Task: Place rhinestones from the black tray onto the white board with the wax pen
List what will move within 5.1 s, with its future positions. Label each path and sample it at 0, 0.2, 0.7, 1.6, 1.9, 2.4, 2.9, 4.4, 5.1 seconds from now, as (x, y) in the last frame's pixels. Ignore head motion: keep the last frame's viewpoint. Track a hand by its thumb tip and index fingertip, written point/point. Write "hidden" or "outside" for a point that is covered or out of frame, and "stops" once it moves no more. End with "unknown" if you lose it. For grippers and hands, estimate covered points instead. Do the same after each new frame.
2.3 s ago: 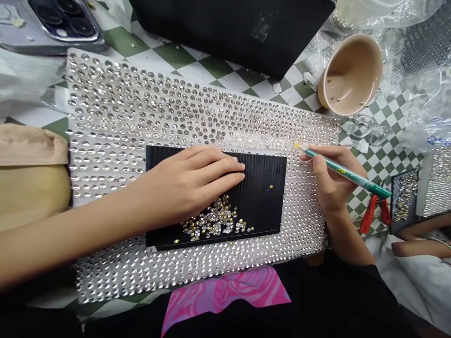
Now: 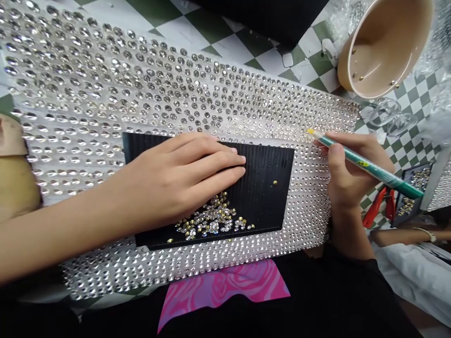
green wax pen with yellow tip: (365, 164) (370, 167) (309, 250) (315, 244) (365, 157) (360, 158) (349, 205) (358, 183) (341, 212)
left hand: (214, 181)/(241, 180) (216, 179)/(239, 176) (220, 181)/(242, 175) (220, 180)/(241, 174) (219, 179)/(240, 175) (220, 179)/(238, 172) (220, 179)/(237, 173) stops
right hand: (330, 142)/(328, 134) (333, 143)/(328, 135) (261, 233)/(248, 233) (269, 226)/(258, 224) (282, 182)/(282, 157) (334, 142)/(328, 132) (311, 191)/(300, 187) (327, 166)/(316, 158) (290, 193)/(280, 198)

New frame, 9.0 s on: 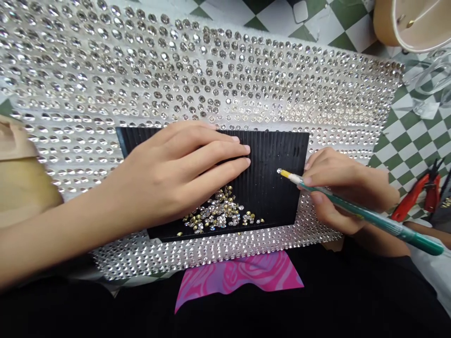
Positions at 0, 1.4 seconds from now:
green wax pen with yellow tip: (362, 212) (353, 211)
right hand: (309, 188)/(303, 205) (301, 186)/(296, 197)

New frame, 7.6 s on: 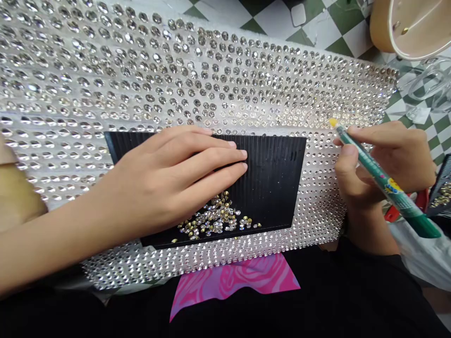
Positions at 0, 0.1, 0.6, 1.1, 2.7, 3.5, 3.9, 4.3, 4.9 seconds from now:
green wax pen with yellow tip: (382, 179) (382, 179) (384, 167) (389, 169) (388, 162) (367, 249) (313, 259) (321, 254) (420, 175)
left hand: (206, 174)/(242, 175) (208, 175)/(241, 173) (208, 174)/(243, 174) (211, 176)/(240, 175) (210, 175)/(249, 176) (217, 180)/(242, 165) (219, 176)/(244, 169) (221, 179)/(241, 167) (216, 177)/(243, 172)
right hand: (343, 144)/(335, 131) (341, 145)/(336, 135) (340, 137)/(333, 124) (346, 139)/(333, 130) (346, 140)/(345, 122) (298, 226)/(288, 224) (265, 233)/(259, 246) (269, 232)/(262, 245) (368, 134)/(369, 129)

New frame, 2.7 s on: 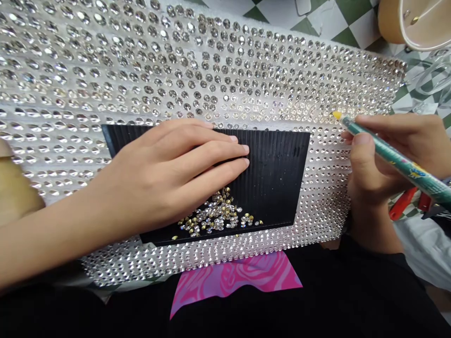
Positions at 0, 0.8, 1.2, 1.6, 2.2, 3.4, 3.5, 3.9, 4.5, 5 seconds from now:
green wax pen with yellow tip: (395, 158) (375, 246) (317, 257) (325, 251) (430, 169) (350, 280) (330, 271) (319, 267) (328, 268) (316, 268)
left hand: (211, 171)/(251, 172) (217, 175)/(243, 161) (220, 172)/(245, 165) (222, 174)/(243, 163) (217, 173)/(244, 168) (218, 171)/(246, 164) (219, 171)/(247, 161) (226, 168)/(250, 156) (228, 168)/(250, 155) (224, 168)/(249, 155)
right hand: (351, 136)/(350, 116) (301, 223)/(292, 221) (267, 231)/(261, 243) (271, 229)/(264, 242) (375, 128)/(376, 123) (285, 239)/(277, 255) (275, 238)/(266, 256) (269, 233)/(262, 251) (273, 237)/(267, 256) (269, 238)/(265, 253)

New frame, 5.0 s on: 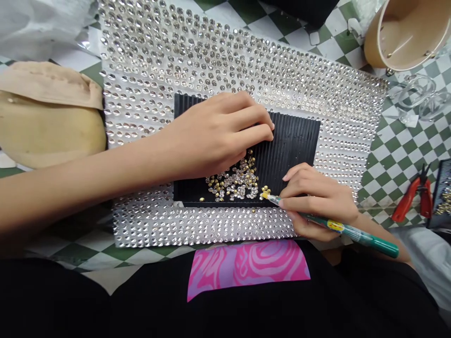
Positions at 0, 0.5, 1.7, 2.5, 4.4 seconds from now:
green wax pen with yellow tip: (330, 224) (404, 170) (345, 146) (353, 146) (408, 146)
left hand: (254, 135)/(268, 138) (249, 139)/(267, 140) stops
right hand: (285, 206)/(282, 217) (354, 146)/(354, 145) (325, 128)/(324, 136) (326, 134)/(321, 135) (357, 130)/(364, 130)

